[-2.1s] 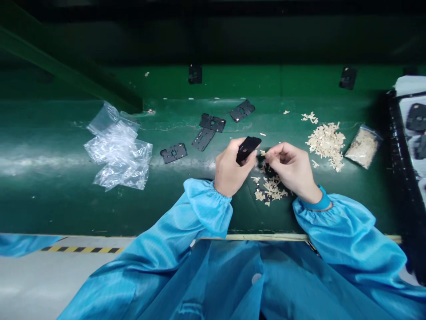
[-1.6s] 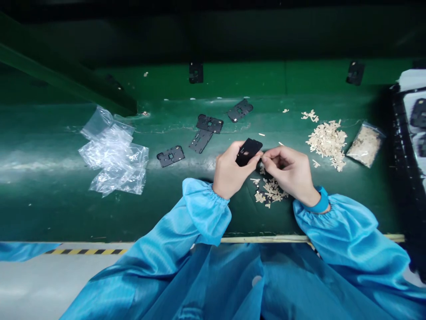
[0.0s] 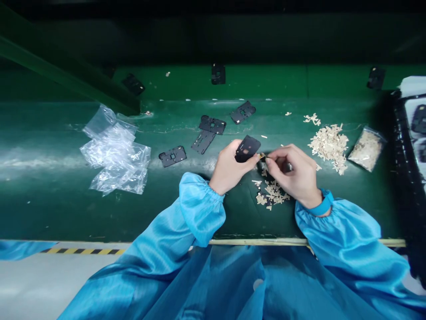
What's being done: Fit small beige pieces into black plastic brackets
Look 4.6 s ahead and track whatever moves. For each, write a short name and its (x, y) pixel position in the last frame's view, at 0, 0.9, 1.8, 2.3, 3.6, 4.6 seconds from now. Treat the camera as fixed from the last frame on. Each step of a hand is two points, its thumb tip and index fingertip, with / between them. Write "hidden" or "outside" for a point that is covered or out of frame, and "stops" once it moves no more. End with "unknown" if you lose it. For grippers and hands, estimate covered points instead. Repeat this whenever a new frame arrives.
left hand: (259, 157)/(254, 150) (265, 167)/(251, 143) (257, 150)/(253, 148) (255, 156)/(255, 151) stops
right hand: (268, 161)/(268, 159) (268, 156)/(267, 164) (269, 164)/(275, 167) (268, 161)/(272, 166) (266, 159)/(270, 161) (266, 159)/(267, 162)

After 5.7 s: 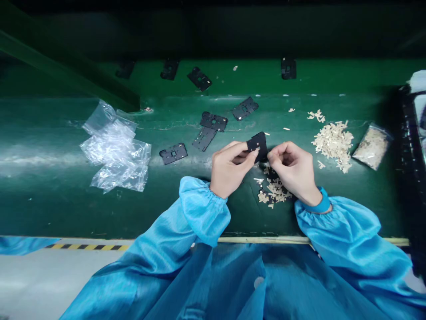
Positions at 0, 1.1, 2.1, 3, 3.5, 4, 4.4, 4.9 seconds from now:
black plastic bracket: (257, 148) (255, 147) (251, 145) (250, 144) (256, 148) (255, 146) (261, 148) (303, 125)
left hand: (258, 153)/(259, 149) (254, 152)/(256, 148) (253, 147)/(251, 148) (255, 148)/(249, 149) (259, 152)/(254, 152) (258, 151)/(252, 151) (263, 156)/(256, 156) (236, 69)/(232, 56)
right hand: (267, 156)/(270, 158) (265, 157)/(268, 160) (266, 154)/(269, 158) (270, 149)/(273, 144) (266, 154)/(275, 142) (271, 155)/(271, 138) (269, 156)/(273, 136) (308, 131)/(315, 119)

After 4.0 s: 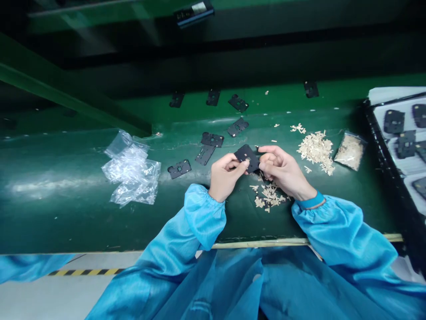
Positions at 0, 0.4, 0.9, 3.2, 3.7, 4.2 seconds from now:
black plastic bracket: (247, 158) (252, 159) (285, 138) hidden (259, 151) (247, 152)
left hand: (249, 162)/(245, 162) (254, 166)/(250, 167) (229, 98)/(225, 88) (416, 171)/(414, 169) (260, 153)/(256, 146) (253, 154)/(252, 153)
right hand: (260, 165)/(260, 151) (258, 166)/(262, 149) (288, 143)/(294, 133) unknown

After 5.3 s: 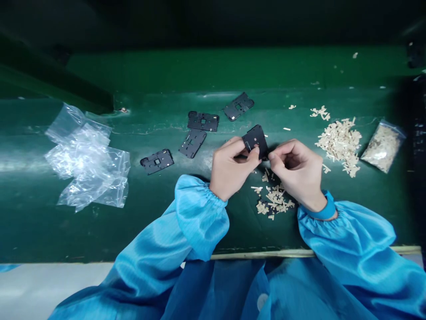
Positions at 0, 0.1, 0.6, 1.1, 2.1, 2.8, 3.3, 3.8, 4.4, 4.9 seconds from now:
left hand: (257, 150)/(260, 151) (257, 150)/(260, 152) (258, 150)/(261, 150) (258, 149)/(259, 152) (258, 148)/(260, 151) (258, 150)/(259, 153) (258, 149)/(260, 150) (256, 148)/(257, 137) (272, 154)/(266, 156) (273, 152)/(269, 152)

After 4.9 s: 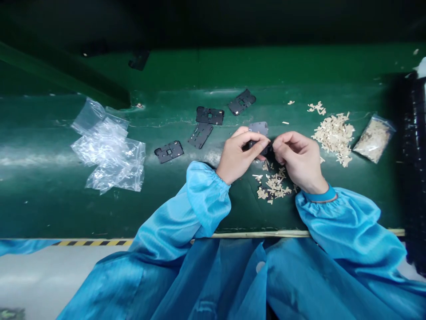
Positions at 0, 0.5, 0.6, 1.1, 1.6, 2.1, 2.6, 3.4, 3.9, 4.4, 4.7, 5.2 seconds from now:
left hand: (271, 142)/(268, 143) (263, 139)/(265, 138) (263, 141)/(266, 139) (265, 146)/(271, 141) (260, 140)/(266, 134) (253, 140)/(263, 131) (253, 140)/(262, 130) (253, 139)/(262, 130) (255, 140)/(263, 131) (255, 141)/(265, 132) stops

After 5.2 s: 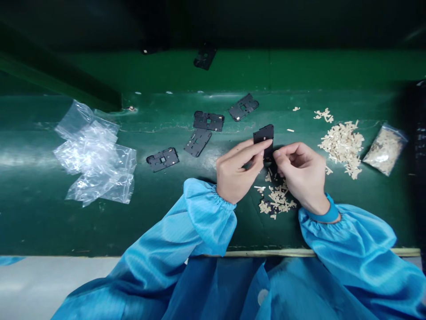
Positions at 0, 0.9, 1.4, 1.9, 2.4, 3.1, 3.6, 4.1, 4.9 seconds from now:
left hand: (260, 152)/(272, 141) (259, 149)/(268, 141) (264, 149)/(268, 142) (263, 149)/(264, 141) (268, 152)/(266, 144) (267, 148)/(263, 141) (262, 148)/(264, 143) (262, 147)/(263, 142) (268, 147)/(243, 128)
right hand: (272, 152)/(278, 157) (276, 151)/(278, 156) (277, 151)/(279, 158) (279, 154)/(282, 162) (284, 159)/(284, 164) (271, 166)/(277, 159) (269, 161)/(274, 159) (273, 160)/(272, 161) (272, 162)/(285, 145)

